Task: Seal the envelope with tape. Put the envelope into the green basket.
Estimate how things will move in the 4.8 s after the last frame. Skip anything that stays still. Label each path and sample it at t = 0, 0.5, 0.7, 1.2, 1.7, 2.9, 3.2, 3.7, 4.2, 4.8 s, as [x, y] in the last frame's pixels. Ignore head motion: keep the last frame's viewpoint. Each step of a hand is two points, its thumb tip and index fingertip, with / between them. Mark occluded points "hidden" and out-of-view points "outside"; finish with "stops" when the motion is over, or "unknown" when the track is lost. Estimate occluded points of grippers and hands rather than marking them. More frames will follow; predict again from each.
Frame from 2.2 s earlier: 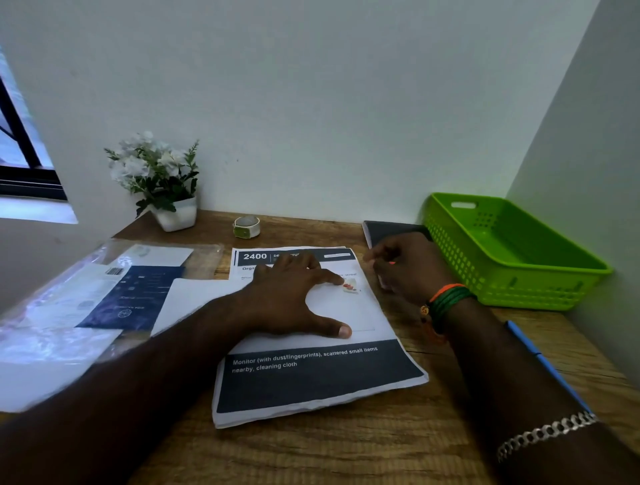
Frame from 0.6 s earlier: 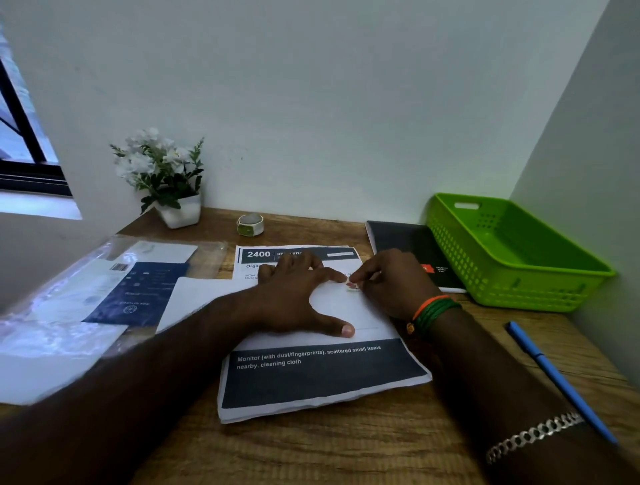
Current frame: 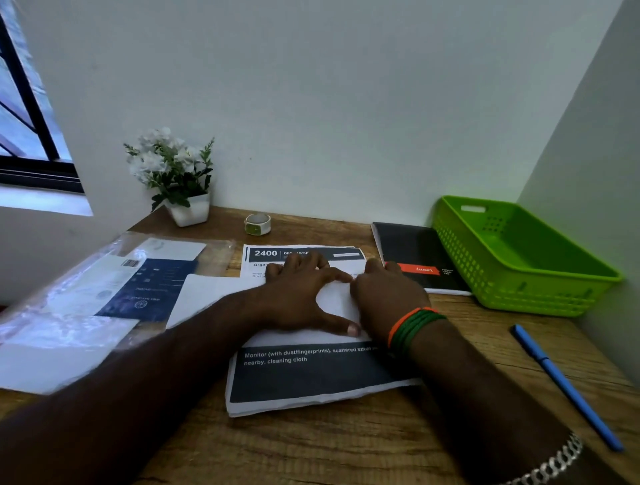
white envelope with stamp: [280, 308] [280, 308] [280, 308] [280, 308] [281, 308] [369, 242] [507, 244] [590, 266] [537, 255] [538, 259]
left hand: [354, 328]/[351, 274] [354, 327]/[350, 273] [354, 326]/[349, 273] [353, 329]/[346, 278] [357, 330]/[346, 266] [284, 218]/[284, 216] [384, 176]/[383, 190] [523, 259]/[515, 250] [526, 265]/[512, 253] [469, 273]/[460, 259]
right hand: [359, 308]/[355, 286] [374, 303]/[355, 278] [380, 303]/[352, 290] [371, 297]/[354, 277] [361, 278]/[367, 268] [459, 236]/[457, 236] [632, 276]/[626, 261] [639, 297]/[639, 290] [573, 257]/[585, 274] [511, 261]/[551, 286]

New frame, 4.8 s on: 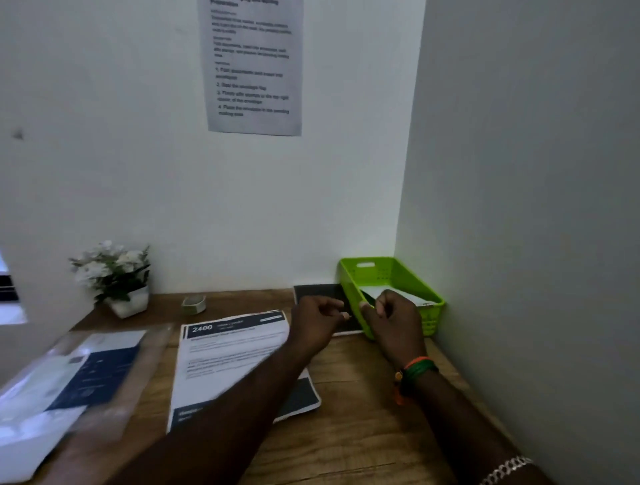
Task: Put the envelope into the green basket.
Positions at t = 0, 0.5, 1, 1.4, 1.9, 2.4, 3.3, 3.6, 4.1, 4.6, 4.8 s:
left hand: [348, 317]/[343, 308] [232, 345]/[212, 320] [234, 341]/[221, 317] [233, 316]/[210, 308] [232, 338]/[226, 335] [250, 340]/[243, 336] [246, 344]/[231, 335] [246, 345]/[222, 333] [249, 340]/[230, 327] [255, 323]/[253, 317] [255, 318]/[255, 318]
right hand: [362, 305]/[382, 318] [279, 329]/[277, 315] [274, 327]/[276, 307] [267, 325]/[276, 302] [263, 339]/[260, 329] [253, 342]/[252, 329] [279, 328]/[282, 321] [281, 322]/[288, 319] [268, 326]/[274, 323] [270, 318]/[268, 313] [263, 322]/[262, 318]

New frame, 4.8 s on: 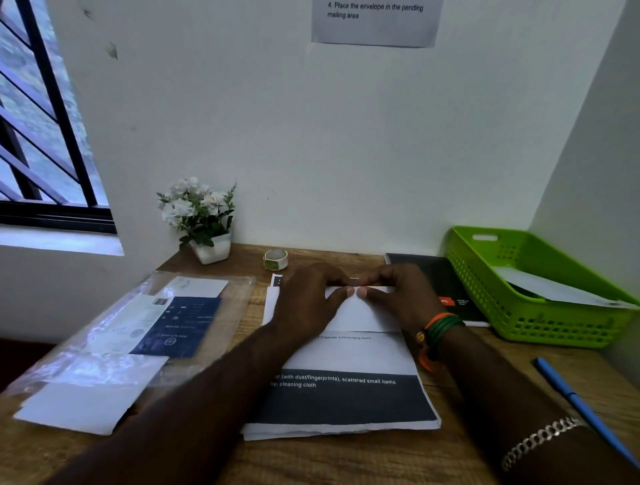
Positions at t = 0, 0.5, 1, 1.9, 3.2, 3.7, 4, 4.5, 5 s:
printed sheet numbered 2400: [340, 350] [340, 357] [345, 347] [331, 326] [335, 330] stops
left hand: [351, 286]/[350, 285] [326, 289]/[318, 292] [297, 284]/[296, 287] [294, 266]/[292, 266] [341, 323]/[335, 304] [299, 294]/[286, 308] [321, 312]/[307, 309] [319, 314]/[300, 307] [320, 313]/[305, 301]
right hand: [359, 292]/[358, 286] [358, 295]/[357, 295] [370, 290]/[371, 289] [390, 277]/[392, 276] [354, 319]/[346, 307] [356, 315]/[348, 307] [362, 314]/[356, 312] [372, 305]/[371, 300] [367, 314]/[366, 304]

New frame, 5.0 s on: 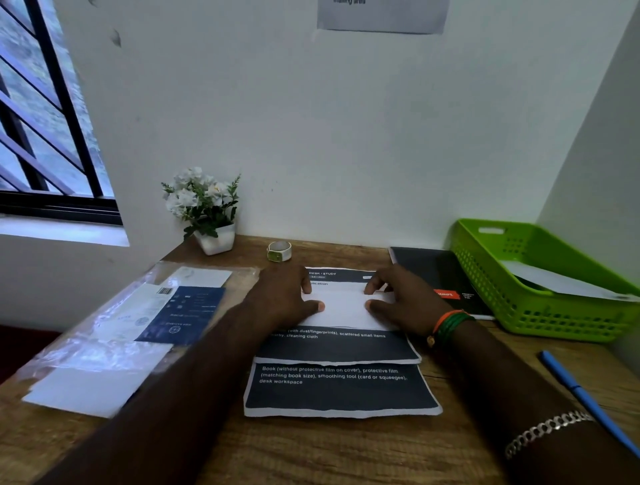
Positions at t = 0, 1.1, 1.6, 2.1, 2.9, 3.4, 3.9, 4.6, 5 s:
printed sheet numbered 2400: [338, 324] [338, 327] [347, 319] [337, 302] [335, 296] [336, 302] [339, 305] [334, 304] [333, 303]
left hand: [323, 304]/[308, 291] [327, 287]/[320, 293] [287, 287]/[281, 294] [275, 266]/[278, 267] [298, 291]/[306, 284] [320, 317]/[307, 298] [337, 310]/[339, 288] [323, 306]/[302, 296] [322, 307]/[303, 291]
right hand: [371, 304]/[369, 295] [369, 288]/[379, 279] [386, 286]/[394, 278] [389, 278]/[390, 269] [382, 287]/[379, 281] [366, 316]/[367, 307] [346, 309]/[343, 288] [353, 306]/[357, 306] [360, 296]/[360, 288]

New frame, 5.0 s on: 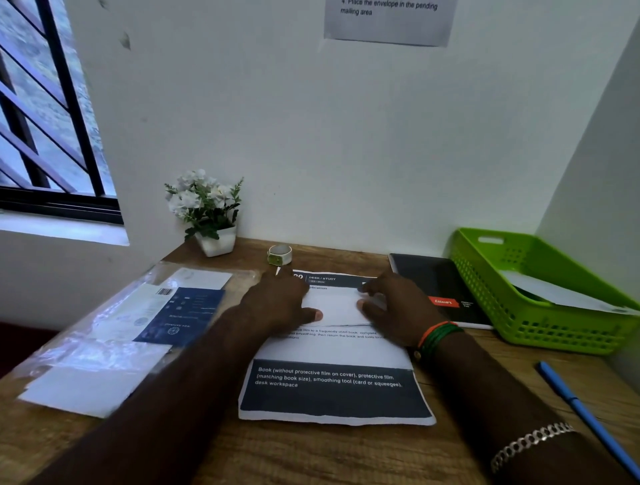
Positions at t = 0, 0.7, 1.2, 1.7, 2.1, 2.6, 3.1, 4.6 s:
white envelope with yellow flap strip: [98, 374] [98, 374] [98, 374] [98, 374] [98, 374] [98, 374] [73, 373] outside
left hand: [322, 313]/[302, 296] [337, 278]/[325, 286] [303, 277]/[302, 281] [301, 295]/[303, 282] [300, 313]/[304, 304] [79, 348]/[96, 349] [49, 340]/[91, 357] [9, 344]/outside
right hand: [360, 303]/[360, 294] [362, 288]/[366, 288] [377, 287]/[378, 289] [391, 290]/[389, 294] [363, 310]/[360, 310] [138, 411]/[137, 392] [83, 409]/[101, 396] outside

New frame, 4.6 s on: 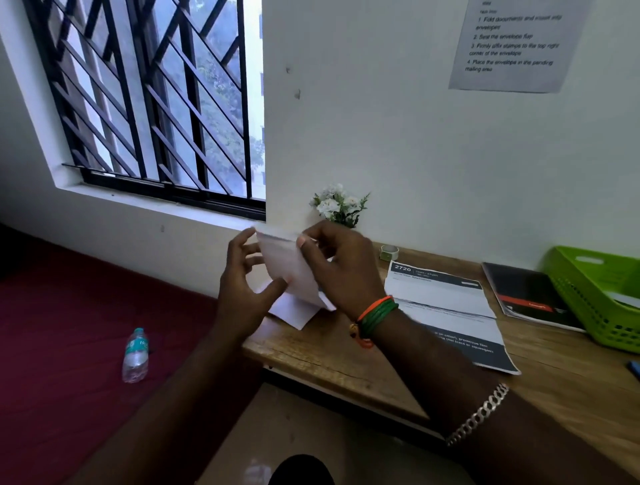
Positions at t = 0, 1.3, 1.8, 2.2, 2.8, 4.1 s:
printed sheet numbered 2400: [438, 294] [438, 294] [438, 294] [438, 294] [443, 299] [521, 254]
white envelope with yellow flap strip: [292, 268] [403, 272] [411, 274] [409, 279] [388, 267] [381, 262]
left hand: [289, 277]/[257, 231] [424, 302]/[441, 242] [428, 302]/[441, 251] [439, 310]/[440, 254] [416, 297]/[416, 239] [411, 285]/[408, 232]
right hand: [304, 237]/[304, 245] [466, 275]/[460, 274] [464, 279]/[462, 271] [461, 286]/[460, 275] [475, 308]/[484, 295] [569, 261]/[568, 256]

